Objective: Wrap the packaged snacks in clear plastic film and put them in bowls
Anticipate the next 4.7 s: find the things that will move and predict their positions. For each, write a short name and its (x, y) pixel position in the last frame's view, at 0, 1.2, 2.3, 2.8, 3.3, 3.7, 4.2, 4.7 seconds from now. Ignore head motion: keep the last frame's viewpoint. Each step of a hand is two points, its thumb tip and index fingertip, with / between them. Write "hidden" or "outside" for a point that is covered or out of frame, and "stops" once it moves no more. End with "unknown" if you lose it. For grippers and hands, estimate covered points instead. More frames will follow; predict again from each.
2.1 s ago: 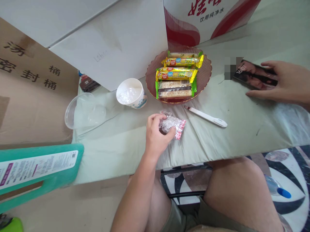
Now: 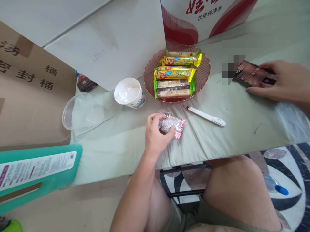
red and brown snack packet: (173, 126) (173, 126) (168, 129) (169, 135) (170, 138) (166, 139) (165, 134) hidden
clear plastic film: (171, 124) (172, 125) (170, 128) (167, 136) (170, 155) (164, 155) (160, 144) (167, 147)
left hand: (171, 128)/(166, 119) (171, 127)/(166, 119) (145, 128)/(139, 118) (148, 132)/(148, 135) (165, 183)/(165, 185) (151, 140)/(149, 135) (141, 124)/(140, 130) (137, 122)/(136, 128)
right hand: (244, 90)/(253, 70) (241, 85)/(262, 57) (201, 125)/(193, 120) (187, 131)/(183, 131) (186, 161)/(192, 165) (173, 136)/(161, 122) (163, 140)/(153, 128) unknown

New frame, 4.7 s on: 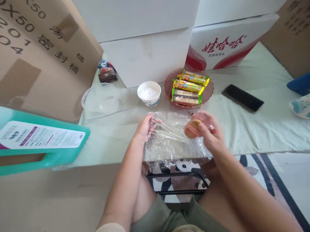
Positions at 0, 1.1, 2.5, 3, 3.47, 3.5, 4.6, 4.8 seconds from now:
clear plastic film: (174, 139) (174, 139) (170, 139) (179, 134) (181, 132) (180, 132) (186, 135) (182, 134)
left hand: (154, 115)/(151, 119) (160, 115)/(157, 117) (157, 126)/(155, 124) (150, 115)/(148, 116) (161, 124)/(156, 123) (159, 123)/(155, 121) (153, 124)/(154, 125) (150, 113)/(153, 123)

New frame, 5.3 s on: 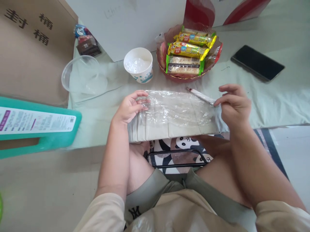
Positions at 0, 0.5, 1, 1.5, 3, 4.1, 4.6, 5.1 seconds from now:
clear plastic film: (178, 111) (172, 114) (173, 117) (164, 124) (174, 113) (175, 101) stops
left hand: (147, 107)/(147, 97) (151, 104)/(150, 98) (152, 108)/(150, 96) (151, 122)/(153, 109) (165, 104)/(162, 103) (170, 108)/(168, 102) stops
right hand: (220, 103)/(212, 106) (181, 116)/(179, 118) (178, 131)/(180, 132) (167, 122)/(161, 107) (183, 107)/(187, 93) (239, 67)/(256, 57) (240, 69)/(254, 59) (235, 69)/(253, 60)

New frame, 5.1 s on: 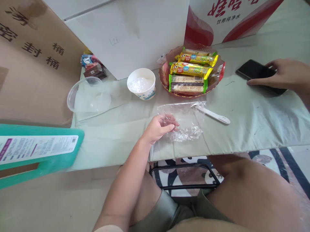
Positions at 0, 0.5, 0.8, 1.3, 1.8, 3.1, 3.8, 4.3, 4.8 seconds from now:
red and brown snack packet: (220, 72) (220, 72) (220, 72) (220, 72) (220, 72) (220, 72) (220, 72) (230, 72) (242, 73)
pink and orange snack packet: (165, 72) (165, 72) (165, 72) (165, 72) (165, 72) (165, 72) hidden hidden (181, 59)
clear plastic film: (181, 122) (179, 122) (176, 125) (185, 125) (186, 124) (145, 85) hidden hidden hidden
small white paper bowl: (142, 84) (142, 84) (142, 84) (142, 84) (142, 84) (142, 84) (142, 84) (143, 79) (153, 62)
red scalloped bowl of snacks: (191, 72) (191, 72) (191, 72) (191, 72) (191, 72) (191, 72) (191, 72) (200, 71) (209, 70)
left hand: (178, 128)/(174, 121) (175, 128)/(172, 123) (174, 128)/(171, 122) (175, 124)/(170, 123) (185, 130)/(179, 118) (142, 91)/(148, 93) (170, 68)/(162, 56) (148, 85)/(146, 75) (156, 75)/(158, 76)
right hand: (241, 82)/(259, 72) (189, 131)/(188, 119) (184, 126)/(182, 123) (196, 127)/(196, 123) (185, 136)/(186, 133) (173, 115)/(169, 113) (208, 92)/(215, 78) unknown

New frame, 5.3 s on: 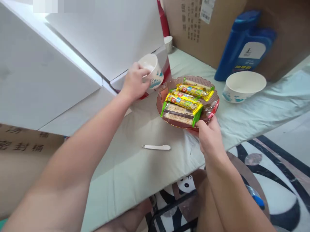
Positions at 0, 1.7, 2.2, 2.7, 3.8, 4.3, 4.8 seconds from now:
small white paper bowl: (151, 72) (172, 59) (172, 59) (172, 59) hidden hidden hidden
red scalloped bowl of snacks: (187, 103) hidden hidden hidden hidden hidden (129, 101)
clear plastic bowl: (65, 168) (65, 168) (65, 168) (65, 168) (65, 168) (68, 172) (111, 143)
left hand: (147, 82)/(151, 81) (152, 115)/(155, 111) (152, 115)/(156, 111) (152, 116)/(156, 112) (92, 177)/(93, 179) (79, 183)/(78, 185) (112, 166)/(111, 166)

